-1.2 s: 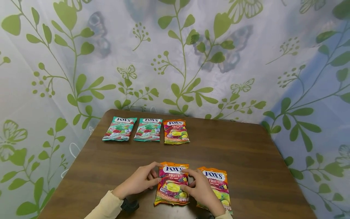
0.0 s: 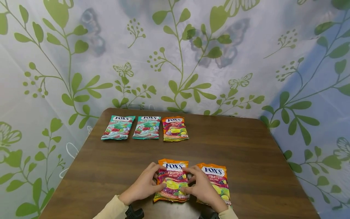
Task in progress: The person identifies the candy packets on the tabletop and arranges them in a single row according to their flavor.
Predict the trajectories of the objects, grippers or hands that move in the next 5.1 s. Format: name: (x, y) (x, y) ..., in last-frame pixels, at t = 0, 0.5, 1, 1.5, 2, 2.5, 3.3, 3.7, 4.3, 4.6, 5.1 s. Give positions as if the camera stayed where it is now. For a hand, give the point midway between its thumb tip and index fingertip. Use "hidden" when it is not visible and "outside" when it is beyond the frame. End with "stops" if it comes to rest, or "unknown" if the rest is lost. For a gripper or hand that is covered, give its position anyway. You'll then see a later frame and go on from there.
orange Fox's Fruits candy packet: (172, 181) (177, 172) (184, 163) (190, 157) (193, 150) (198, 144) (203, 134) (206, 131) stops
left hand: (170, 178) (174, 169) (181, 161) (187, 154) (190, 148) (195, 142) (200, 132) (203, 129) (204, 127) (202, 128) (201, 129)
right hand: (182, 180) (188, 171) (196, 164) (203, 158) (206, 152) (211, 145) (215, 136) (217, 132) (217, 129) (217, 130) (215, 132)

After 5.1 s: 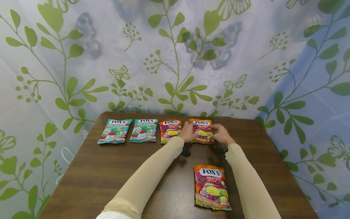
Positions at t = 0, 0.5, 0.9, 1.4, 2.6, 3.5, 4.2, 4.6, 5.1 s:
left hand: (198, 130) (199, 130) (199, 131) (202, 129) (207, 156) (200, 180) (204, 187) stops
right hand: (212, 133) (212, 133) (212, 132) (214, 136) (223, 166) (223, 185) stops

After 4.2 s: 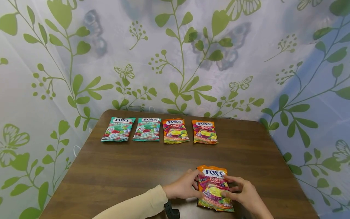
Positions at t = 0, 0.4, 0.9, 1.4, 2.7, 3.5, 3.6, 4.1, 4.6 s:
orange Fox's Fruits candy packet: (214, 188) (214, 188) (214, 189) (215, 189) (224, 175) (230, 160) (230, 158) (233, 151) (233, 145)
left hand: (207, 188) (208, 189) (209, 188) (210, 188) (218, 173) (225, 158) (226, 156) (229, 150) (230, 143)
right hand: (226, 185) (226, 186) (225, 186) (226, 187) (235, 174) (241, 160) (241, 159) (243, 152) (244, 145)

